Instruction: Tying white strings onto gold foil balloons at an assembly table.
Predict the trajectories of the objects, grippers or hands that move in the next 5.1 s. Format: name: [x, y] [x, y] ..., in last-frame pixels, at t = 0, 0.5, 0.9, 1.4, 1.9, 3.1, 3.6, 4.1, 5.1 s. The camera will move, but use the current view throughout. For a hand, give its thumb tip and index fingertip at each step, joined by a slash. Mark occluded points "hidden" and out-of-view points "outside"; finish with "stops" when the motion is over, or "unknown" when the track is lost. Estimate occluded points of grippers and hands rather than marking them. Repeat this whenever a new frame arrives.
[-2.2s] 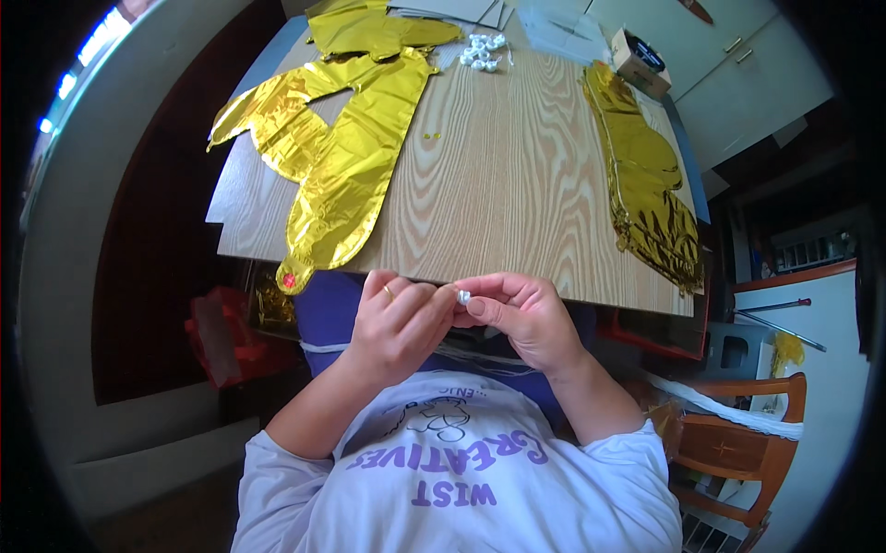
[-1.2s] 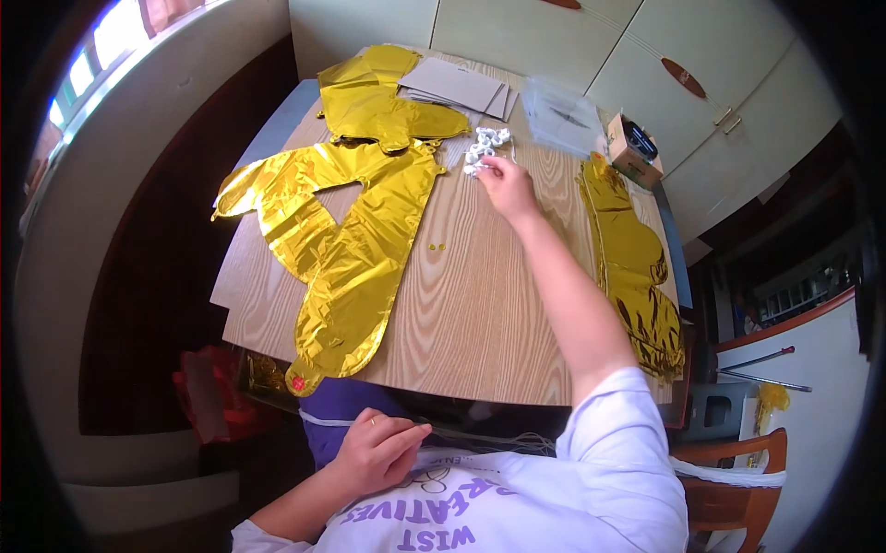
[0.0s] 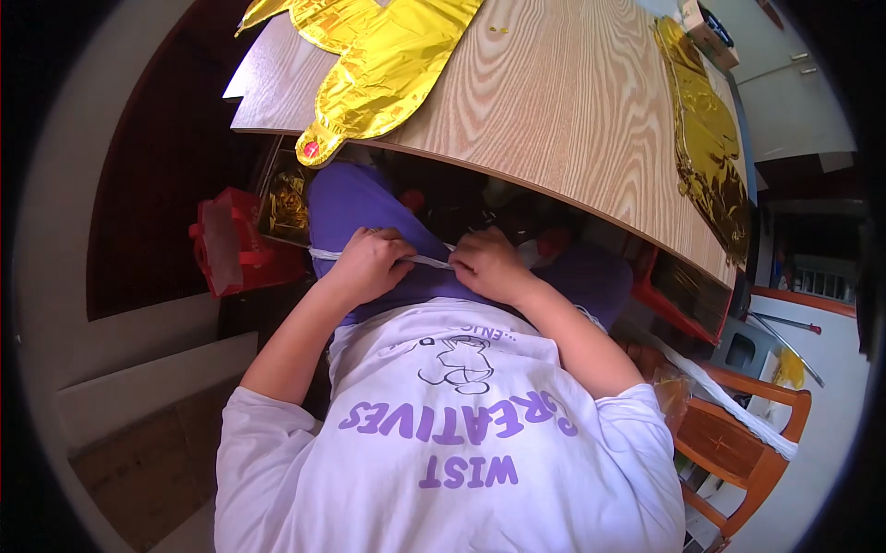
white string: hidden [452, 251] [450, 246] [445, 233] [500, 283] [461, 200] [449, 174] [493, 230] [510, 183]
left hand: [408, 268]/[410, 256] [440, 265]/[442, 255] [441, 245]/[448, 239] [431, 204]/[446, 201] [462, 280]/[481, 272] [452, 207]/[468, 187] [456, 218]/[474, 191] [495, 239]/[508, 230] [488, 188]/[502, 177]
right hand: [458, 268]/[458, 265] [464, 258]/[460, 252] [479, 216]/[438, 197] [453, 291]/[456, 284] [501, 288]/[508, 282] [477, 284]/[484, 287] [485, 270]/[493, 265] [511, 258]/[519, 257] [522, 273]/[523, 270]

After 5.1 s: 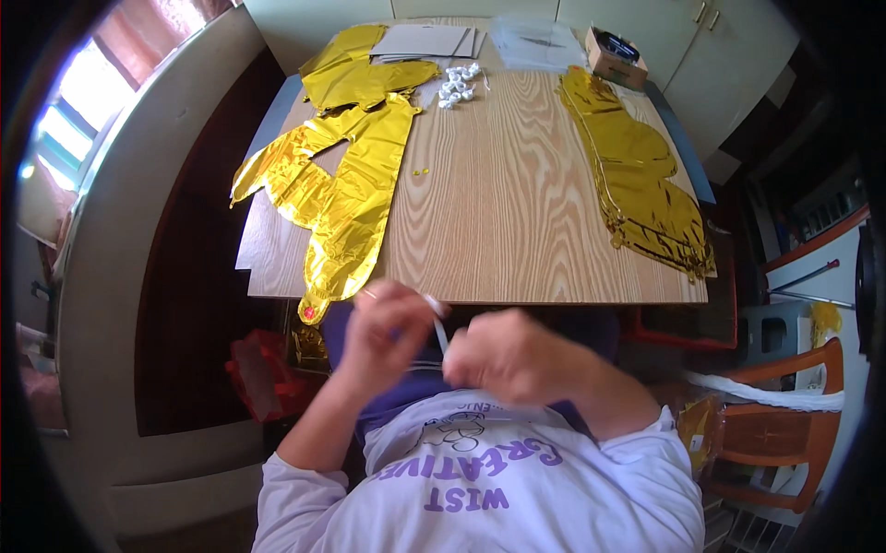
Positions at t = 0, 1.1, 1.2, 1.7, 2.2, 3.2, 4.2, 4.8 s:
white string: [438, 315] [471, 320] [473, 311] [492, 308] [454, 274] [488, 320] [469, 172] hidden
left hand: [430, 319]/[437, 309] [455, 316]/[468, 317] [473, 317]/[485, 316] [477, 309]/[492, 305] [456, 286]/[470, 282] [473, 321]/[486, 327] [417, 246]/[431, 226] [386, 344]/[394, 330]
right hand: [452, 378]/[457, 374] [472, 311]/[481, 316] [483, 311]/[489, 315] [490, 305]/[500, 307] [461, 306]/[480, 305] [495, 323]/[504, 302] [474, 168]/[478, 171] [503, 138]/[511, 123]

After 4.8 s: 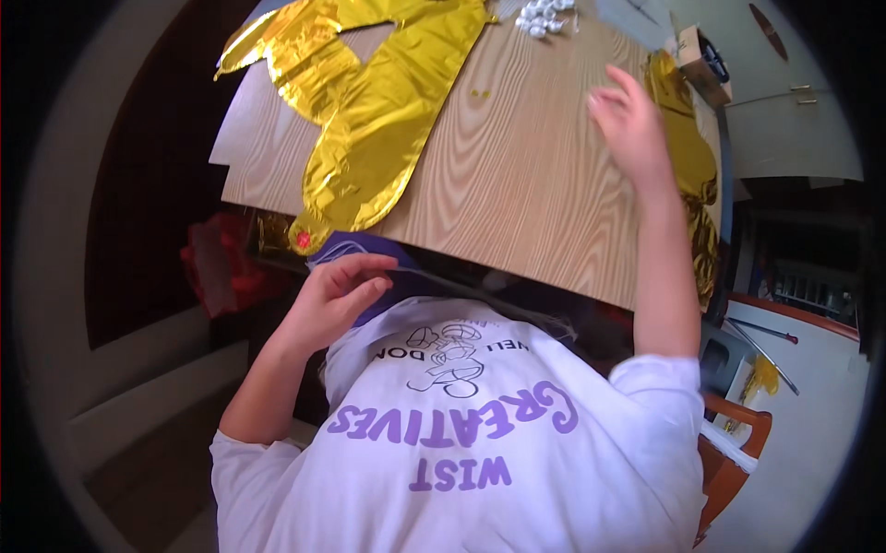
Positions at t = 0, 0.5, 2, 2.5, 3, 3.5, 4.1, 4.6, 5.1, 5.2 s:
white string: hidden hidden hidden [432, 275] [435, 308] [489, 346] [465, 310] [485, 335] [466, 272] [504, 339]
left hand: [385, 283]/[395, 265] [392, 281]/[393, 271] [415, 280]/[415, 275] [421, 282]/[423, 273] [420, 318]/[425, 313] [461, 374]/[482, 373] [440, 321]/[454, 322] [446, 321]/[474, 319] [455, 303]/[482, 294] [467, 326]/[494, 324]
right hand: [588, 101]/[599, 86] [435, 283]/[436, 275] [438, 275]/[437, 274] [441, 273]/[439, 256] [453, 307]/[445, 304] [501, 330]/[507, 331] [504, 334]/[505, 334] [496, 357]/[509, 353] [476, 380]/[488, 376] [504, 353]/[518, 349]

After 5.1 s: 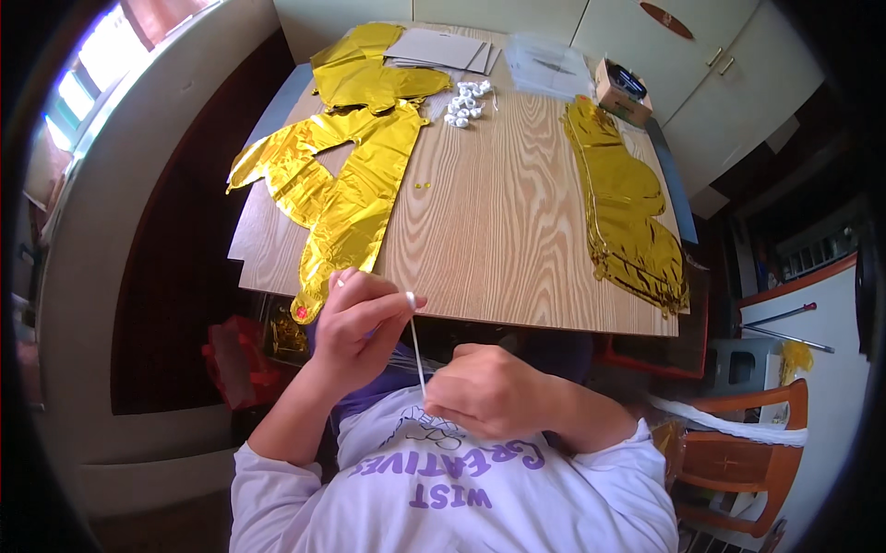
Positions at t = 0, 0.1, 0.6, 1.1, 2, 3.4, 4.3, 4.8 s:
white string: [413, 310] [455, 359] [428, 325] [406, 303] [433, 301] [414, 288] [450, 317] [442, 295]
left hand: [414, 340]/[427, 324] [429, 359]/[445, 348] [419, 338]/[432, 330] [421, 342]/[427, 328] [430, 324]/[436, 322] [420, 312]/[433, 309] [440, 324]/[453, 318] [438, 313]/[443, 299]
right hand: [439, 397]/[449, 392] [453, 365]/[464, 360] [445, 373]/[455, 369] [435, 374]/[447, 368] [441, 354]/[453, 355] [441, 348]/[454, 350] [442, 295]/[454, 297] [449, 313]/[458, 312]

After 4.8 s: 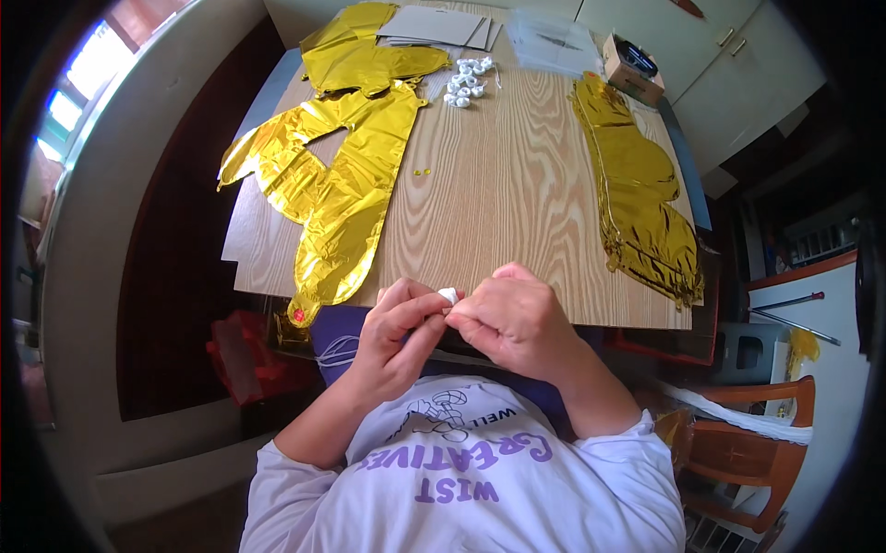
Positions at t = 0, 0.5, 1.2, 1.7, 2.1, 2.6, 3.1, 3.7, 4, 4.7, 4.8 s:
white string: [447, 297] [461, 314] [494, 120] hidden hidden hidden hidden hidden hidden hidden hidden
white string: hidden hidden hidden hidden hidden hidden [393, 346] [407, 351] [420, 356] [442, 374] [413, 388]
left hand: [443, 316]/[449, 301] [459, 323]/[463, 325] [397, 250]/[409, 231] [413, 310]/[424, 291] [390, 351]/[394, 340] [374, 345]/[373, 336] [368, 349]/[368, 343] [418, 363]/[418, 358] [402, 371]/[403, 369] [422, 380]/[427, 379] [410, 394]/[415, 390]
right hand: [455, 318]/[465, 316] [474, 326]/[465, 305] [497, 119]/[500, 119] [502, 72]/[504, 77] [518, 358]/[517, 355] [428, 344]/[432, 344] [424, 350]/[425, 347] [428, 352]/[412, 336] [434, 354]/[439, 350] [430, 376]/[433, 371] [429, 387]/[430, 384]

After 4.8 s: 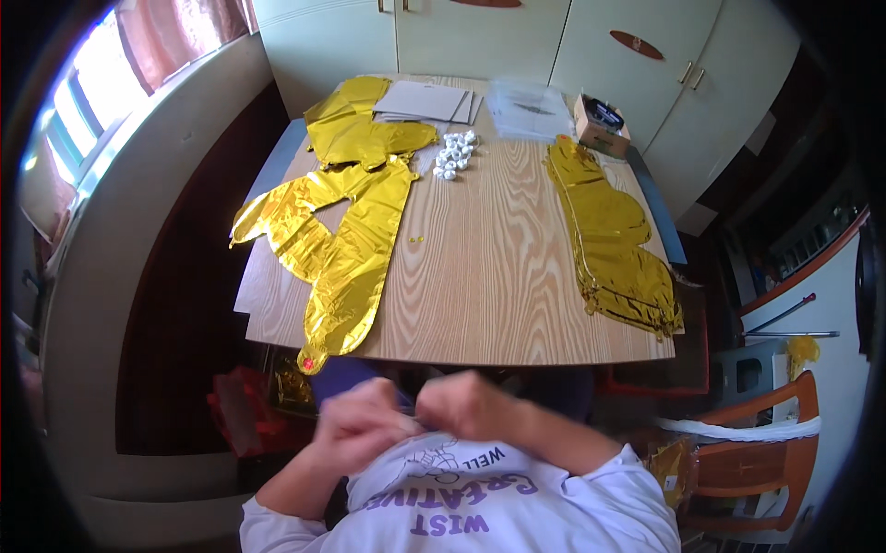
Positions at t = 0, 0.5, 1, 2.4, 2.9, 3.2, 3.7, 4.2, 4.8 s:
white string: [414, 423] [414, 400] [414, 377] [401, 351] [412, 367] [405, 348] [427, 375] [442, 384] [431, 376]
left hand: [412, 428]/[416, 423] [421, 415]/[430, 412] [410, 391]/[417, 381] [414, 376]/[420, 367] [424, 382]/[432, 374] [419, 371]/[428, 359] [428, 379]/[440, 375] [429, 382]/[436, 381] [423, 374]/[433, 373]
right hand: [428, 423]/[429, 420] [420, 418]/[426, 414] [418, 427]/[427, 423] [426, 392]/[437, 391] [435, 383]/[445, 383] [432, 397]/[440, 395] [437, 372]/[452, 377] [426, 362]/[435, 363] [429, 348]/[441, 350]

